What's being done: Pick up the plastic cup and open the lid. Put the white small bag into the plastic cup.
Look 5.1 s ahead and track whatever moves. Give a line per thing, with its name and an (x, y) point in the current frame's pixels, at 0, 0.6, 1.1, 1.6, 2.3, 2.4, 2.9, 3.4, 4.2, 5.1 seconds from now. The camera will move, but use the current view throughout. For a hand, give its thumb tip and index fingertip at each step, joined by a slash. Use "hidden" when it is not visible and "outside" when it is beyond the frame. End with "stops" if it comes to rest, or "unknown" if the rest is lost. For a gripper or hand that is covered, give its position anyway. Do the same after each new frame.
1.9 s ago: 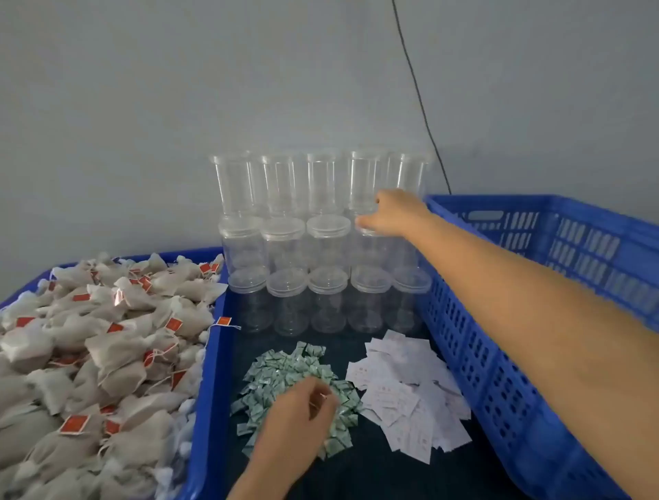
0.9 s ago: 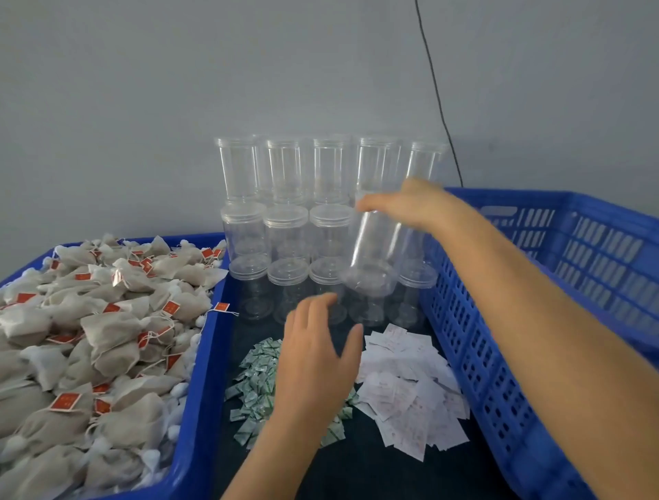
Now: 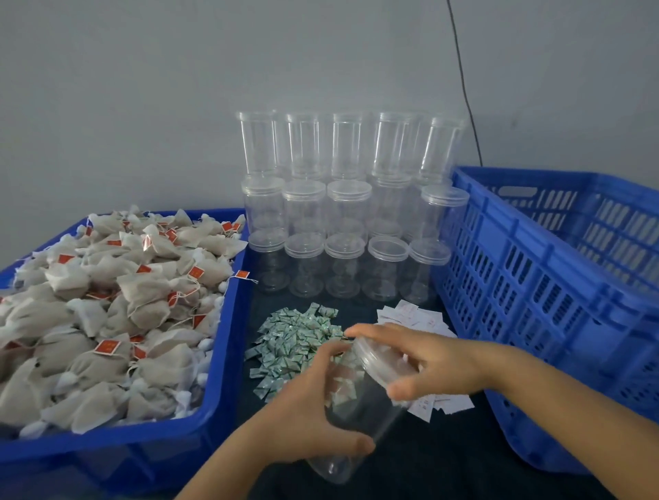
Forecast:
clear plastic cup: (357, 415) (358, 394) (352, 351) (354, 371) (356, 388) (328, 387) (309, 330) (306, 324) (209, 307) (219, 294)
clear plastic lid: (385, 366) (377, 367) (368, 322) (372, 334) (372, 314) (381, 282) (367, 292) (356, 305) hidden (330, 305)
white tea bag: (213, 270) (213, 270) (213, 270) (213, 270) (213, 270) (213, 270) (213, 270) (213, 270) hidden (207, 236)
left hand: (374, 444)/(359, 343) (374, 440)/(346, 340) (362, 391)/(340, 315) (372, 405)/(345, 323) (348, 371)/(375, 358) (330, 360)/(372, 351) (339, 348)/(291, 303) (337, 347)/(279, 300) (256, 336)/(180, 282) (251, 321)/(177, 272)
right hand: (383, 396)/(342, 334) (398, 408)/(343, 346) (349, 301)/(353, 282) (392, 368)/(339, 323) (395, 356)/(330, 308) (402, 313)/(356, 261) (350, 294)/(372, 281) (340, 319)/(368, 306) (200, 277)/(204, 266) (200, 224)/(199, 218)

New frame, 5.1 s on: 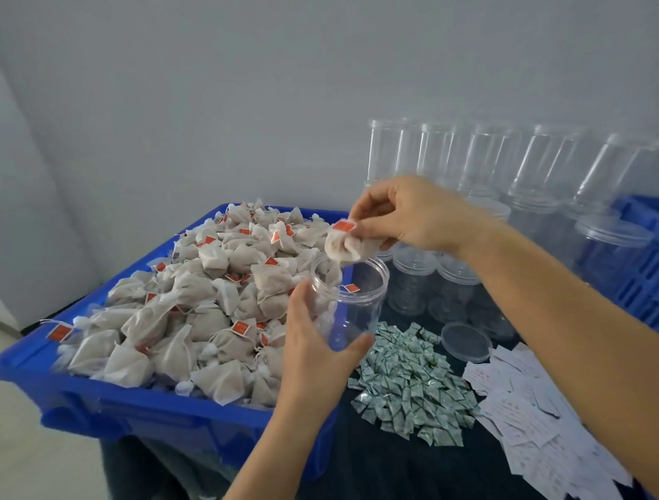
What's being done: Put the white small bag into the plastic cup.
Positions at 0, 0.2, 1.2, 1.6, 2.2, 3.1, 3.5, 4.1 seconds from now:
clear plastic cup: (348, 303) (348, 306) (350, 307) (353, 313) (354, 315) (345, 302) (343, 308) (347, 313)
white tea bag: (348, 244) (357, 278) (348, 334) (349, 334) (346, 335) (344, 332) (345, 331) (343, 338)
white tea bag: (271, 279) (271, 279) (271, 279) (272, 277) (276, 271) (327, 189) (331, 273) (333, 326)
right hand: (346, 232)/(349, 227) (339, 271)/(339, 266) (330, 248)/(320, 249) (255, 281)/(252, 256) (276, 279)/(267, 263) (324, 193)/(325, 180) (328, 283)/(343, 267) (320, 313)/(329, 310)

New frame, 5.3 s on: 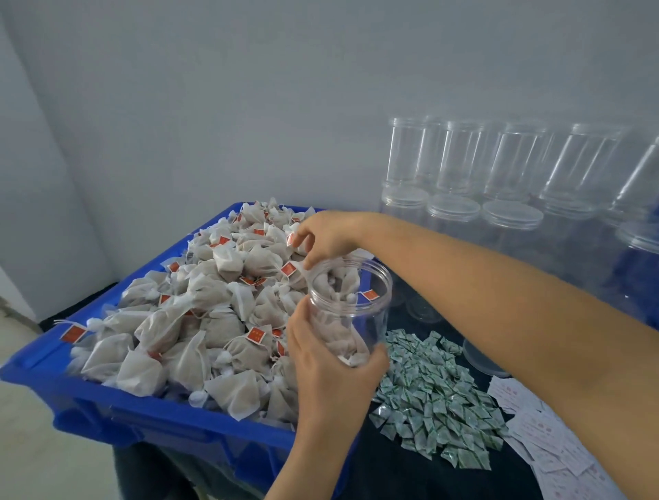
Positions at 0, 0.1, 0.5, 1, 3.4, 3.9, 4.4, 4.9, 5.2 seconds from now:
clear plastic cup: (350, 312) (350, 314) (346, 313) (362, 313) (368, 318) (357, 322) (351, 328) (360, 314) (358, 314)
white tea bag: (301, 275) (301, 275) (304, 273) (309, 255) (362, 336) hidden hidden hidden hidden
white tea bag: (291, 301) (291, 301) (291, 301) (291, 301) (291, 301) (294, 299) (294, 299) (297, 222) (349, 242)
left hand: (390, 351)/(317, 289) (389, 351)/(315, 289) (389, 348)/(312, 287) (398, 355)/(329, 287) (401, 356)/(331, 289) (396, 348)/(325, 286) (392, 352)/(322, 293) (398, 358)/(327, 288) (400, 356)/(328, 289)
right hand: (300, 267)/(290, 247) (305, 275)/(284, 252) (310, 294)/(286, 272) (310, 272)/(322, 261) (340, 281)/(349, 286) (287, 292)/(281, 281) (280, 292)/(285, 286) (291, 210)/(299, 211) (344, 228)/(345, 211)

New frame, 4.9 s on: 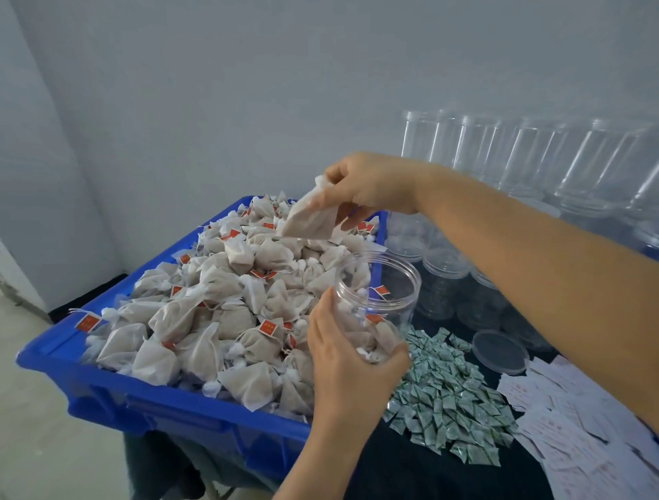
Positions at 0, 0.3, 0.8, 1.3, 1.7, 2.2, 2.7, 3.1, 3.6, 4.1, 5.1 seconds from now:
clear plastic cup: (376, 308) (373, 309) (371, 314) (377, 320) (384, 318) (384, 318) (367, 320) (362, 320) (370, 321) (363, 305) (375, 308)
white tea bag: (312, 215) (366, 236) (357, 284) (361, 318) (374, 323) (372, 329) hidden hidden hidden hidden hidden
white tea bag: (278, 301) (278, 301) (278, 301) (278, 301) (278, 301) (278, 301) (278, 301) (278, 301) (295, 296) (341, 221) (401, 281)
left hand: (414, 353)/(342, 282) (415, 351)/(343, 283) (414, 348)/(342, 284) (413, 352)/(350, 284) (417, 357)/(354, 283) (419, 354)/(350, 280) (404, 348)/(334, 282) (399, 345)/(331, 282) (405, 346)/(337, 281) (404, 346)/(329, 284) (410, 345)/(346, 283)
right hand: (307, 203)/(314, 204) (360, 221)/(362, 204) (348, 280)/(348, 269) (370, 305)/(380, 309) (388, 293)/(392, 316) (373, 307)/(381, 317) (278, 276)/(272, 268) (278, 299)/(266, 286) (276, 300)/(284, 288) (332, 220)/(331, 209) (388, 276)/(388, 268)

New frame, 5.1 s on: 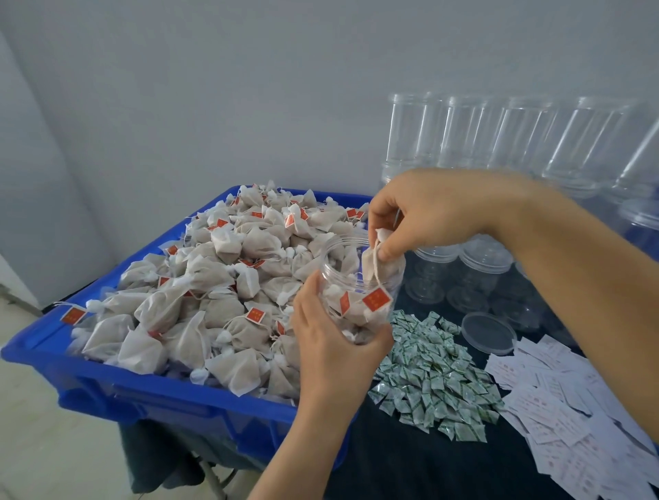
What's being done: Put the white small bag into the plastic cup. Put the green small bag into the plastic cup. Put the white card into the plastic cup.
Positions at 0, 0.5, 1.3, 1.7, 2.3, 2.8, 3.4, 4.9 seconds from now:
clear plastic cup: (359, 292) (361, 295) (362, 304) (367, 304) (385, 297) (412, 309) (415, 317) (491, 399)
white tea bag: (381, 263) (359, 275) (352, 305) (359, 320) hidden hidden hidden hidden
small green packet: hidden hidden hidden hidden hidden (444, 337) (409, 311) hidden
left hand: (394, 327)/(330, 267) (396, 330)/(329, 266) (397, 329)/(330, 270) (398, 333)/(334, 269) (416, 351)/(363, 282) (425, 370)/(396, 293) (428, 370)/(400, 290) (510, 466)/(472, 371)
right hand: (371, 259)/(370, 251) (340, 254)/(351, 253) (337, 294)/(337, 300) (354, 291)/(353, 308) (426, 352)/(430, 335) (435, 336)/(434, 338) (402, 301)/(398, 303) (554, 376)/(549, 373)

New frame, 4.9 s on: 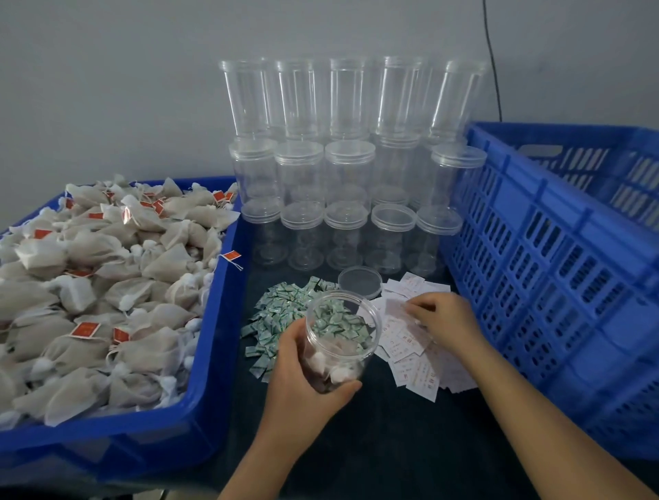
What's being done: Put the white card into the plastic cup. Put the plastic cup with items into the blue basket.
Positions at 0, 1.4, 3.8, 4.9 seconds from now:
white printed card: (403, 313) (356, 346) hidden hidden
left hand: (361, 391)/(321, 321) (367, 391)/(325, 324) (418, 326)/(398, 277) (386, 298)/(364, 256)
right hand: (405, 304)/(402, 303) (359, 314)/(346, 310) (602, 281)/(597, 285) (407, 153)/(440, 133)

